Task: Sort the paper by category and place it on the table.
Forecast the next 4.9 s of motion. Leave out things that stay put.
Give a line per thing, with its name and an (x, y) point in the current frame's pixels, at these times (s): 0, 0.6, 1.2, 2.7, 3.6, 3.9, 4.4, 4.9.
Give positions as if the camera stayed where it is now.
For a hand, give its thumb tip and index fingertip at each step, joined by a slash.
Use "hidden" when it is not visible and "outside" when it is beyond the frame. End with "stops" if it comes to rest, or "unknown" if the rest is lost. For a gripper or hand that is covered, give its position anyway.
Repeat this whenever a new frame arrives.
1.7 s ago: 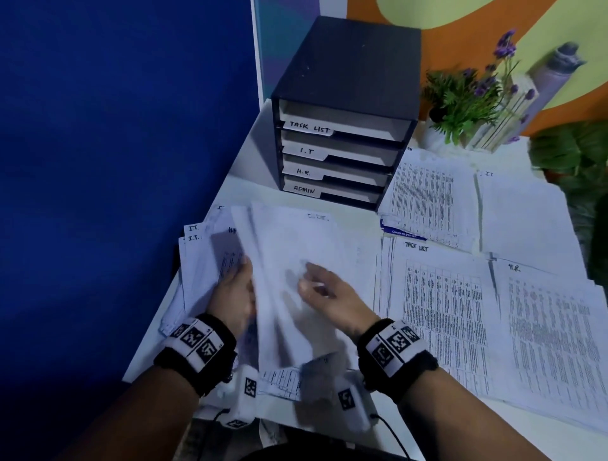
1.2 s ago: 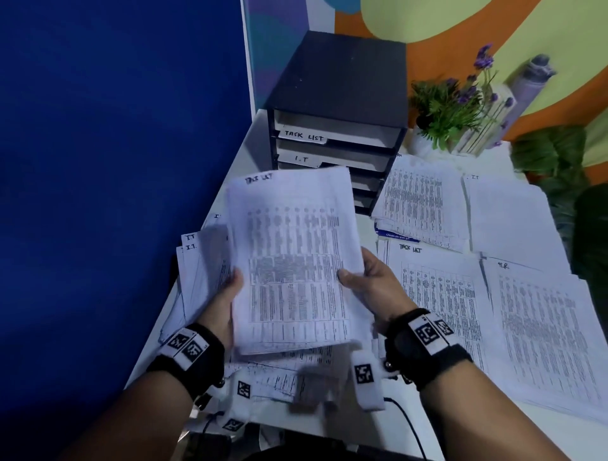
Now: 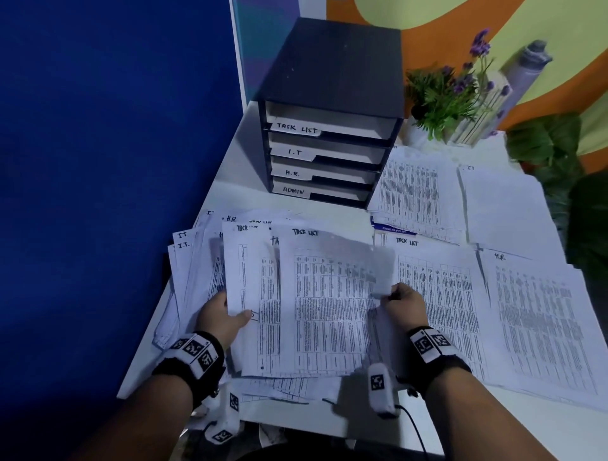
bunch of Task List sheets: (313, 302) (324, 281) (442, 300) (452, 303) stops
printed Admin sheet: hidden hidden (290, 292) (325, 313) (342, 264) (432, 244) (424, 184) (416, 193)
bunch of Task List sheets: hidden hidden hidden (266, 288) (274, 263) (332, 280) (325, 259) (393, 267)
left hand: (248, 312)/(241, 301) (265, 299)/(277, 287) (267, 295)/(254, 271) (274, 310)/(264, 308) (269, 279)/(259, 267) (292, 281)/(284, 266) (284, 269)/(276, 253) (353, 270)/(343, 256)
right hand: (384, 300)/(383, 299) (366, 289)/(366, 283) (484, 320)/(487, 300) (364, 296)/(371, 304) (397, 285)/(402, 263) (496, 267)/(482, 254) (472, 219)/(462, 207) (435, 245)/(433, 232)

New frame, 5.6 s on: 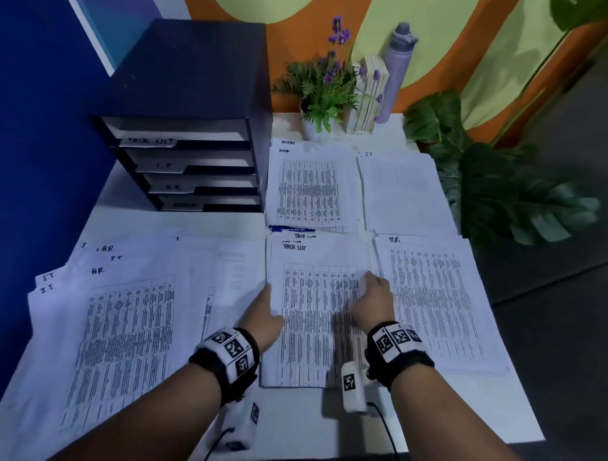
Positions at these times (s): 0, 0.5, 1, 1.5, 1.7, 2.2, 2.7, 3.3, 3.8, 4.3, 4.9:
bunch of H.R. sheets: (123, 342) (123, 342) (152, 337) (179, 330) (185, 339) (195, 334) (199, 325) (203, 325) (202, 327) (151, 255) (223, 253)
left hand: (280, 313)/(270, 280) (179, 316)/(180, 294) (126, 373)/(80, 346) (105, 345)/(103, 343) (116, 350)/(113, 337) (125, 350)/(123, 335) (107, 344)/(106, 337) (108, 339)/(100, 324) (135, 335)/(132, 316) (73, 274)/(56, 259) (169, 269)/(173, 255)
right hand: (364, 304)/(364, 283) (283, 299)/(279, 290) (187, 336)/(204, 318) (238, 332)/(229, 325) (226, 322)/(235, 319) (259, 324)/(252, 325) (265, 323)/(262, 313) (267, 329)/(261, 321) (250, 320)/(243, 317) (204, 277)/(215, 242) (279, 263)/(277, 260)

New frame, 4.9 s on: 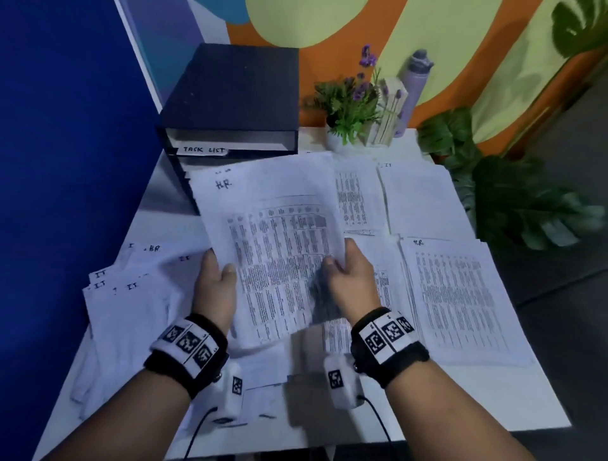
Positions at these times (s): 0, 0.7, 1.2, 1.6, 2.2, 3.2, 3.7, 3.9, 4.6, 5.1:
bunch of H.R. sheets: (275, 249) (460, 295) (466, 299) stops
bunch of I.T. text sheets: (185, 285) (185, 285) (185, 285) (228, 320) (228, 306) (259, 305) (238, 330) (241, 324) (237, 331) (235, 330)
left hand: (231, 262)/(233, 250) (354, 321)/(355, 297) (230, 304)/(214, 283) (210, 339)/(164, 313) (192, 314)/(187, 317) (190, 331)/(177, 315) (176, 330)/(173, 319) (184, 325)/(186, 310) (159, 343)/(150, 331) (172, 325)/(172, 317)
right hand: (330, 257)/(329, 254) (513, 302)/(511, 288) (336, 299)/(330, 297) (266, 314)/(273, 306) (281, 296)/(284, 303) (308, 292)/(306, 292) (295, 303)/(297, 307) (286, 291)/(290, 292) (288, 306)/(287, 302) (285, 310)/(290, 309)

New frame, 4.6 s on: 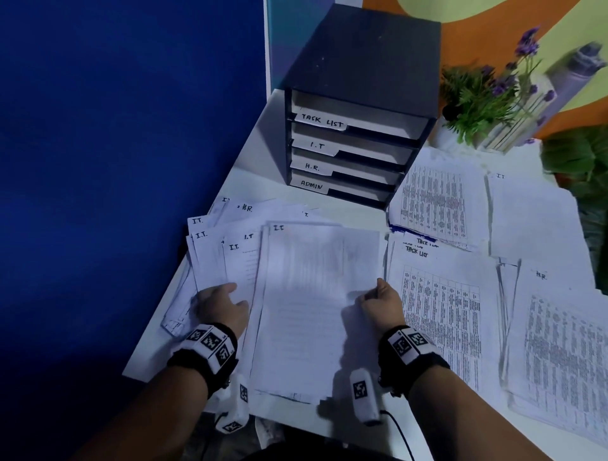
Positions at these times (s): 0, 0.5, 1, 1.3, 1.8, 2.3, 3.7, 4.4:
bunch of I.T. text sheets: (313, 312) (313, 310) (317, 300) (317, 313) (313, 318) (309, 307) (290, 328) (305, 302)
left hand: (239, 300)/(231, 286) (254, 287)/(254, 279) (258, 274)/(261, 269) (258, 291)/(268, 290) (244, 287)/(237, 270) (246, 278)/(245, 270) (222, 276)/(223, 277) (238, 259)/(223, 242)
right hand: (365, 301)/(367, 298) (362, 304)/(370, 306) (365, 288)/(363, 282) (361, 297)/(364, 285) (359, 304)/(355, 290) (357, 284)/(354, 269) (334, 296)/(329, 297) (352, 283)/(353, 276)

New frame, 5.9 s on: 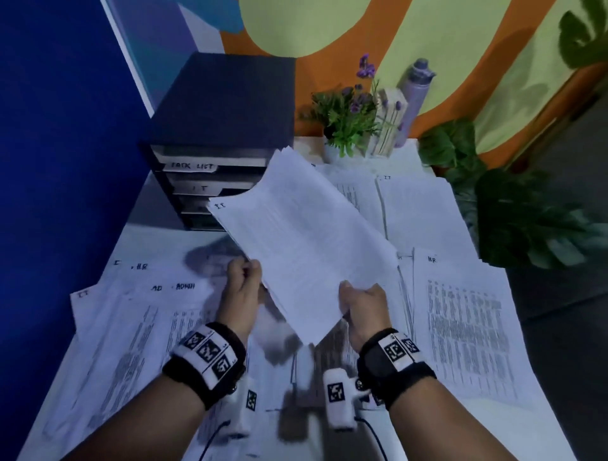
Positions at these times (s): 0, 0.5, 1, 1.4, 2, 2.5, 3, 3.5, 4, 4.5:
bunch of I.T. text sheets: (306, 242) (444, 217) (425, 214) stops
printed Admin sheets: (181, 323) (181, 323) (181, 323) (181, 323) (183, 344) (193, 344) (199, 378) (209, 365) (212, 361) (222, 347)
bunch of I.T. table sheets: hidden hidden hidden hidden hidden (127, 326) (140, 363) (170, 324) (192, 318) (201, 310)
left hand: (260, 258)/(254, 255) (225, 316)/(204, 296) (200, 324)/(181, 306) (151, 359)/(110, 346) (130, 361)/(121, 355) (159, 361)/(159, 351) (139, 364)/(124, 352) (141, 360)/(125, 339) (149, 349)/(126, 315) (161, 344)/(150, 354)
right hand: (342, 285)/(345, 284) (451, 251)/(453, 255) (421, 254)/(434, 249) (280, 317)/(272, 318) (246, 320)/(248, 320) (255, 327)/(271, 335) (271, 344)/(269, 344) (265, 331)/(266, 333) (262, 331)/(265, 330) (274, 330)/(273, 330)

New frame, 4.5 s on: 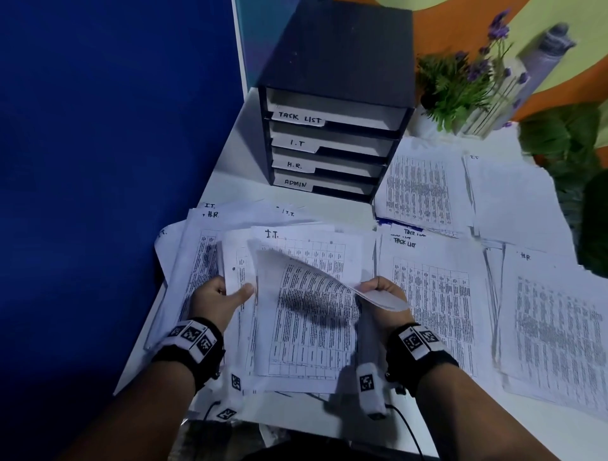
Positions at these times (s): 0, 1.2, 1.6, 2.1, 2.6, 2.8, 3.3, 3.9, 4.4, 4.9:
printed Admin sheets: (318, 299) (397, 244) (473, 249) (415, 230) (434, 191) (433, 183) (445, 164) stops
bunch of I.T. table sheets: (290, 261) (342, 237) (399, 257) (380, 235) (376, 227) (378, 226) (409, 251) (419, 267) (438, 255) (447, 243)
left hand: (253, 285)/(240, 293) (346, 250)/(353, 232) (414, 236)/(404, 227) (387, 215)/(386, 202) (352, 222)/(361, 207) (354, 222)/(362, 204) (363, 226)/(343, 188) (361, 239)/(356, 231) (395, 228)/(390, 216) (408, 249)/(404, 239)
right hand: (354, 295)/(360, 294) (444, 275)/(452, 255) (520, 276)/(542, 273) (476, 263)/(486, 243) (489, 223)/(475, 207) (469, 209)/(468, 192) (445, 246)/(445, 232) (470, 278)/(480, 277) (482, 267)/(494, 241) (468, 289)/(486, 272)

